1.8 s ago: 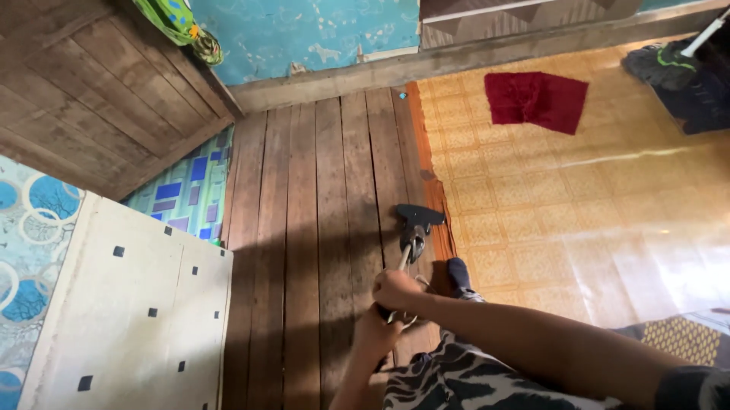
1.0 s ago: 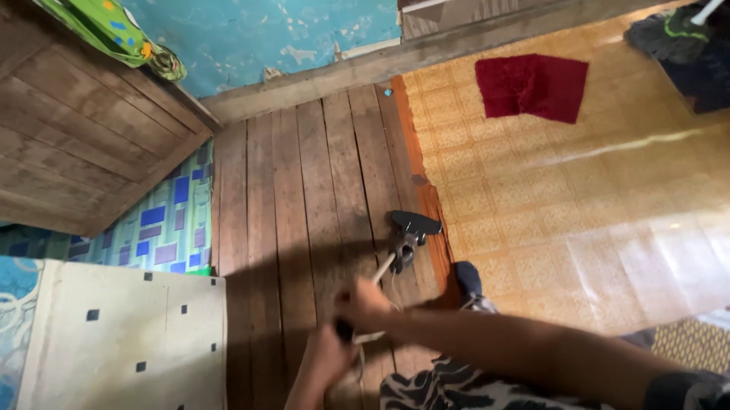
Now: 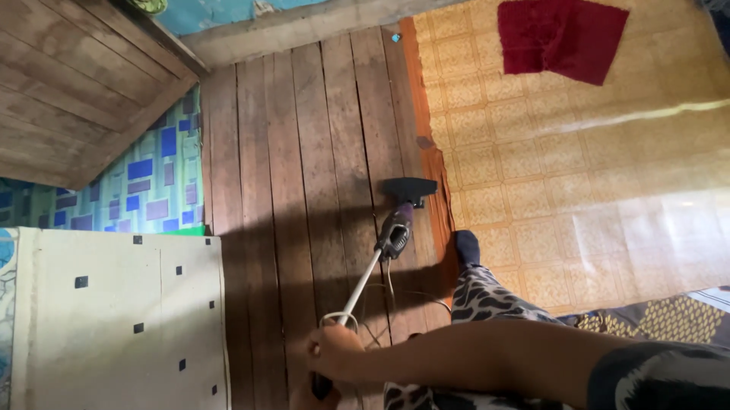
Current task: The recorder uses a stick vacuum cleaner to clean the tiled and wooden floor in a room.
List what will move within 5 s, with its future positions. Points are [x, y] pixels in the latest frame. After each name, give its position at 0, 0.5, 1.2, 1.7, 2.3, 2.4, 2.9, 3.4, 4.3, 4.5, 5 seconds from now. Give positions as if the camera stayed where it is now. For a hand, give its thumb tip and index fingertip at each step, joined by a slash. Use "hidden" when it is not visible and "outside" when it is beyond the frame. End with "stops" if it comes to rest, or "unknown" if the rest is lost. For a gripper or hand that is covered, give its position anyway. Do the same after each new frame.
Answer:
stick vacuum cleaner: [394, 237] [406, 258] [462, 124] [485, 7] outside outside [467, 59] [417, 204] [390, 383] [385, 407] outside
vacuum power cord: [405, 293] [405, 293] [405, 293] [405, 293] [405, 293] [405, 293] [405, 293] [405, 293] [405, 293] [405, 293] outside
left hand: [330, 390]/[321, 362] outside/[335, 380] [448, 225]/[434, 219] [484, 87]/[472, 85] [490, 54]/[476, 51] [486, 64]/[472, 60] [459, 158]/[446, 151] [391, 289]/[381, 275] outside outside outside
right hand: [309, 362]/[315, 355] [329, 393]/[332, 382] [420, 197]/[420, 199] [455, 73]/[452, 75] [470, 23]/[463, 28] [465, 37]/[459, 42] [439, 134]/[435, 137] [373, 262]/[370, 259] outside outside outside

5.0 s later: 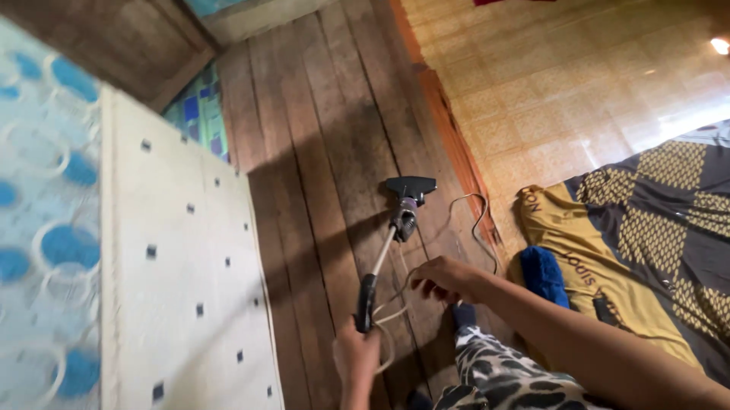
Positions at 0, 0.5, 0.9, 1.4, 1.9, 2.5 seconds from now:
stick vacuum cleaner: [401, 225] [343, 354] [314, 311] [300, 183] [277, 156] [275, 296]
vacuum power cord: [411, 279] [369, 337] [351, 346] [324, 235] [303, 216] [333, 350]
left hand: [373, 327]/[365, 329] outside outside [334, 284]/[320, 281] [296, 237]/[287, 239] [296, 403]/[288, 405]
right hand: [415, 275]/[420, 288] outside outside/[332, 391] [302, 259]/[318, 246] [286, 228]/[298, 223] [275, 388]/[292, 352]

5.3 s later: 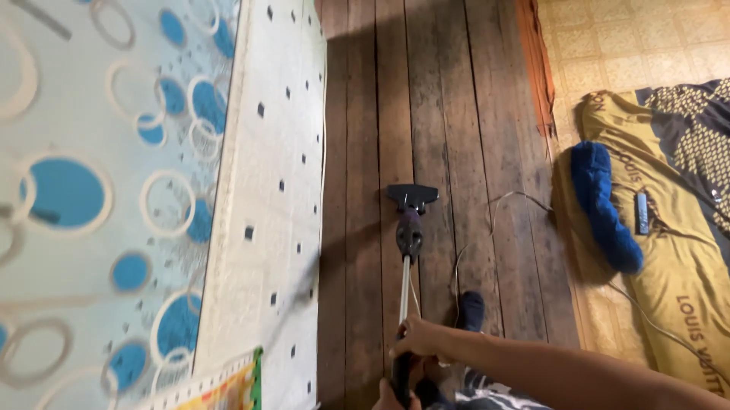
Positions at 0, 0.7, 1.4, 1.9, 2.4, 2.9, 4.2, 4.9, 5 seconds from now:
stick vacuum cleaner: [408, 241] [428, 80] [416, 134] [403, 259] [392, 296] [427, 206] [483, 27] [458, 158] [451, 183]
vacuum power cord: [460, 256] [475, 194] [482, 210] [451, 284] [454, 318] [471, 249] [511, 147] [495, 211] [485, 223]
left hand: [402, 398]/[387, 389] [434, 155]/[424, 153] [423, 232]/[411, 223] [404, 387]/[395, 375] outside/[330, 396] [368, 318]/[359, 300] [484, 111]/[477, 119] [444, 279]/[435, 270] [433, 309]/[425, 299]
right hand: [390, 351]/[399, 335] [409, 143]/[420, 132] [402, 217]/[416, 196] [380, 367]/[390, 337] outside/[336, 384] [354, 292]/[370, 269] [466, 93]/[479, 84] [426, 254]/[449, 237] [414, 283]/[437, 261]

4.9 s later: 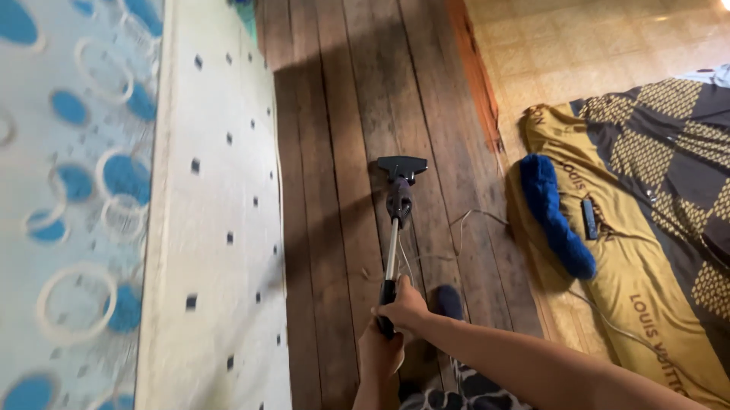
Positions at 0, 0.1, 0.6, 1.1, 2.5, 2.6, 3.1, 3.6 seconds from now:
stick vacuum cleaner: [398, 206] [393, 235] [375, 341] [400, 361] outside outside outside outside
vacuum power cord: [439, 257] [430, 273] [413, 359] outside outside outside outside outside
left hand: [395, 335]/[387, 324] [386, 371]/[379, 359] outside outside outside outside outside outside
right hand: [375, 312]/[398, 288] [364, 345]/[388, 316] outside outside outside outside outside outside

